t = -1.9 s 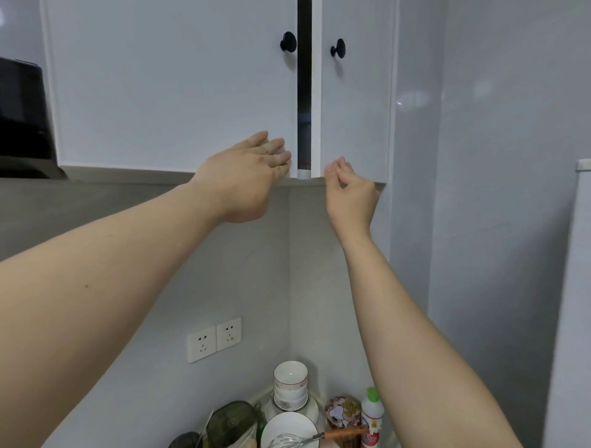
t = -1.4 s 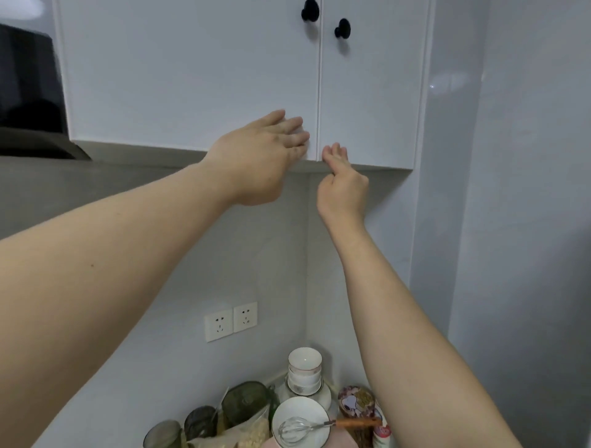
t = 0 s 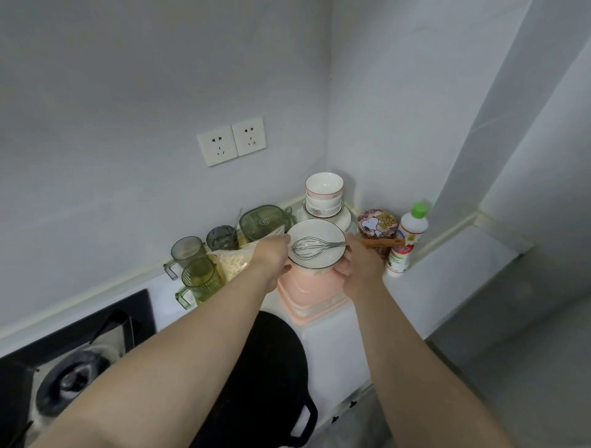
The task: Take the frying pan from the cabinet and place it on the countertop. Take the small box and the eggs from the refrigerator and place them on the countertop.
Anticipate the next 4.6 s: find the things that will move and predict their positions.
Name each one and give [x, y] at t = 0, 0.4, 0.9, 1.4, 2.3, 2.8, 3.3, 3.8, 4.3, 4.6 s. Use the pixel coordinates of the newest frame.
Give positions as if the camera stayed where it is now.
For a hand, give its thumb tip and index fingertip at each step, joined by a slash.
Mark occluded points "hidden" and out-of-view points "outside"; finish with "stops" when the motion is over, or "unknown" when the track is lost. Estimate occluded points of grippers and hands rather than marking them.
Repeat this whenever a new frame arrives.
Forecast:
white ceramic bowl with dark rim: [316, 246] [298, 248] [193, 344] [208, 367] [205, 370] [206, 372] [209, 371] [201, 379] stops
wire whisk with wooden handle: [344, 244] [326, 248] [212, 341] [228, 357] [215, 366] [248, 363] [250, 375] [223, 435] stops
left hand: [288, 238]/[293, 239] [267, 236]/[276, 238] [157, 340]/[170, 337] [178, 373]/[186, 370] [173, 394]/[170, 369] [178, 395]/[186, 379] [179, 382]/[179, 380] [186, 355]/[205, 327] outside outside
right hand: [340, 234]/[340, 238] [330, 237]/[326, 242] [228, 319]/[220, 324] [233, 347]/[231, 344] [246, 343]/[241, 344] [259, 366]/[250, 363] [264, 429]/[250, 392] [267, 380]/[264, 350] outside outside

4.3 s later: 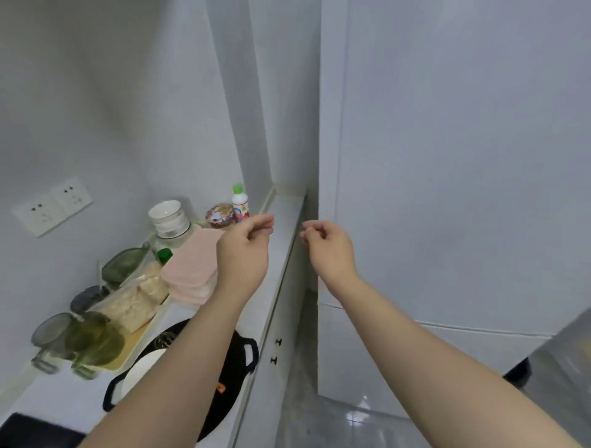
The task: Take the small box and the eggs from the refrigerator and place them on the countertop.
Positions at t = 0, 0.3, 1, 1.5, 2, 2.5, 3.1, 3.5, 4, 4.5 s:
white upper refrigerator door: [452, 157] [452, 157] [517, 136] [502, 188] [572, 227] outside outside outside outside outside
left hand: [263, 232]/[272, 215] [322, 162]/[321, 146] [323, 167]/[329, 181] [330, 214]/[331, 216] [390, 320]/[376, 323] outside unknown
right hand: [312, 231]/[302, 227] [361, 198]/[353, 190] [386, 188]/[374, 182] [398, 223]/[390, 228] [450, 318]/[459, 326] outside unknown

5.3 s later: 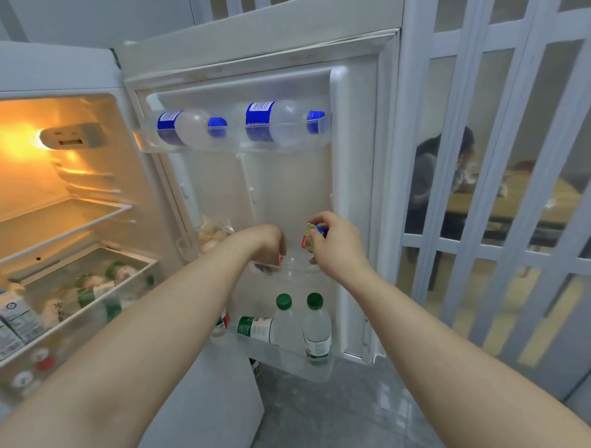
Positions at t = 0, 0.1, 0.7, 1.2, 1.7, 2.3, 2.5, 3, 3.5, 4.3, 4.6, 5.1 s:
white upper refrigerator door: [277, 199] [277, 199] [277, 199] [290, 205] [253, 229] [97, 274] [39, 275] [41, 237] [60, 214] outside stops
small blue and gold butter box: [315, 236] [318, 237] [429, 217] [444, 239] [374, 280] [155, 319] [78, 330] [4, 313] outside hidden hidden hidden
small blue and gold butter box: [269, 265] [269, 262] [343, 223] [345, 251] [327, 296] outside outside outside outside hidden hidden hidden
left hand: [271, 265]/[281, 258] [273, 262]/[277, 259] [346, 221]/[344, 210] [340, 244]/[342, 239] [318, 274]/[318, 260] outside outside outside outside unknown
right hand: [314, 229]/[307, 223] [316, 234]/[309, 223] [421, 207]/[415, 201] [423, 226]/[414, 221] [340, 258]/[333, 253] [159, 297]/[147, 299] [100, 308]/[84, 308] [23, 305]/[6, 304] outside unknown

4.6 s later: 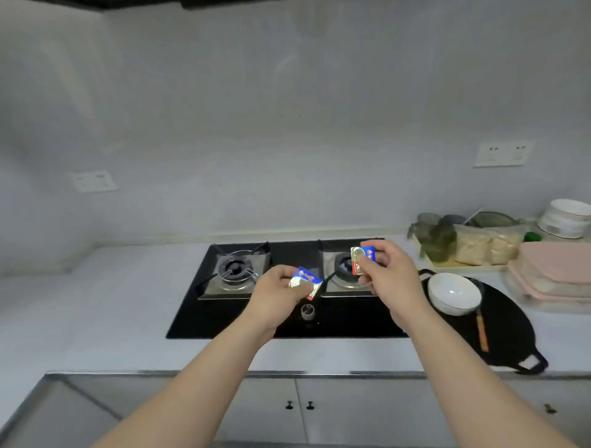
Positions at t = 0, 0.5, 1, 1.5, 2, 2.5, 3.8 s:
small blue and gold butter box: [363, 260] [104, 332] [93, 322] [118, 296] [139, 298] [135, 296] [127, 298]
small blue and gold butter box: [306, 283] [67, 356] [57, 338] [79, 312] [117, 299] [133, 302] [122, 299]
left hand: [311, 289]/[306, 277] [82, 362]/[83, 353] [57, 347]/[58, 341] [76, 317]/[79, 314] [124, 303]/[116, 306] [133, 314]/[135, 305] [160, 268]/[164, 264]
right hand: [361, 256]/[360, 245] [143, 328]/[141, 311] [124, 323]/[121, 314] [148, 308]/[138, 301] [164, 308]/[168, 303] [159, 315]/[164, 302] [184, 272]/[186, 273]

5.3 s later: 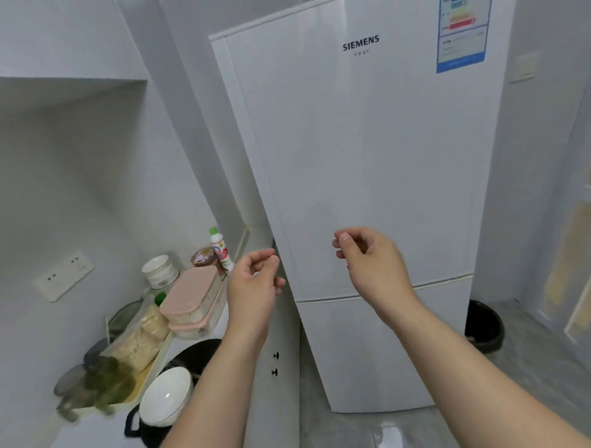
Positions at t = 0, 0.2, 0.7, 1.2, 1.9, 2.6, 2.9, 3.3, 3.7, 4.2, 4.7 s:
white upper refrigerator door: [369, 157] [369, 157] [357, 148] [353, 150] [371, 177] [475, 193] [550, 196] outside outside stops
clear plastic bag of eggs: hidden hidden hidden hidden hidden hidden [471, 198] [471, 198] [471, 198] [470, 189] [473, 186]
left hand: [272, 258]/[274, 252] [262, 215]/[263, 210] [269, 175]/[267, 176] [268, 180]/[262, 186] [313, 247]/[296, 250] [498, 311]/[509, 305] [518, 287]/[530, 282] [483, 236]/[493, 234] [447, 196]/[449, 192] [455, 187]/[461, 179] [481, 172]/[491, 158]
right hand: [345, 234]/[335, 234] [331, 208]/[323, 207] [321, 186]/[325, 179] [321, 193]/[328, 185] [362, 239]/[368, 224] outside/[556, 293] outside outside [519, 257]/[522, 238] [492, 186]/[514, 198] [504, 169]/[502, 181]

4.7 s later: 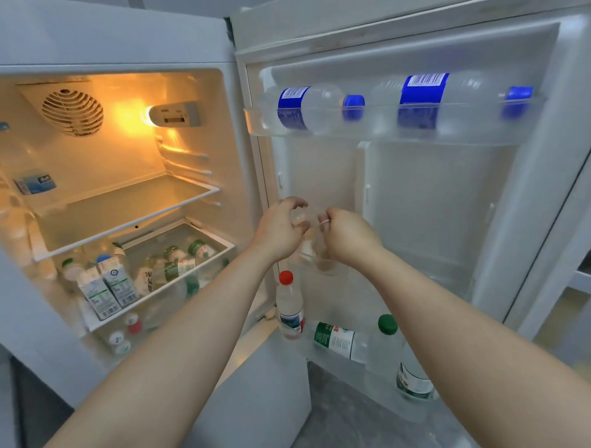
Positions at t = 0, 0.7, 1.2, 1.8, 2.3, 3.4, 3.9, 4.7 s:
white upper refrigerator door: [406, 203] [406, 203] [406, 203] [406, 203] [406, 203] [396, 199] [408, 218] [182, 255]
clear plastic bag of eggs: [313, 240] [302, 236] [298, 238] [302, 234] [331, 247] outside outside [427, 339]
left hand: [305, 221]/[306, 206] [294, 193]/[298, 202] [292, 195]/[298, 207] [268, 213]/[272, 218] [286, 239]/[289, 233] outside outside [289, 337]/[268, 276]
right hand: [324, 217]/[325, 228] [309, 208]/[302, 219] [301, 215]/[292, 217] [309, 195]/[298, 205] [333, 186]/[332, 207] outside outside [365, 230]/[385, 261]

